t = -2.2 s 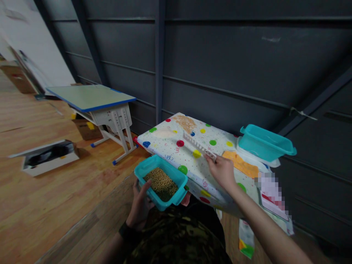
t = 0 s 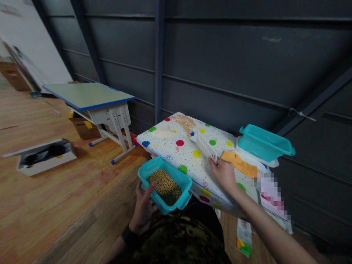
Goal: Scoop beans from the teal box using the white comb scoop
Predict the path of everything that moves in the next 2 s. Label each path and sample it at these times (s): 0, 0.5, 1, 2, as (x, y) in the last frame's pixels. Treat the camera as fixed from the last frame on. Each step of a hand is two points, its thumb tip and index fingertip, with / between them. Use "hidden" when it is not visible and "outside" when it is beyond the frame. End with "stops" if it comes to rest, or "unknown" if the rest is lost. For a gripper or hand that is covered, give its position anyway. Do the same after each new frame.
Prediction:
white slotted comb scoop: (205, 147) (187, 159) (206, 141) (191, 138)
right hand: (210, 158)/(211, 167) (194, 169)/(192, 176) (211, 151)/(212, 158) (199, 146)/(200, 153)

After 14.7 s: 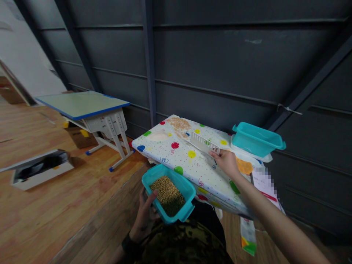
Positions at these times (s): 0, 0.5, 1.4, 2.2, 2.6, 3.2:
white slotted comb scoop: (202, 144) (203, 147) (203, 142) (202, 150) (200, 158) (195, 144)
right hand: (209, 150)/(219, 161) (208, 150)/(219, 161) (207, 146)/(211, 154) (206, 156)/(211, 165) (204, 166)/(211, 176) (201, 157)/(202, 162)

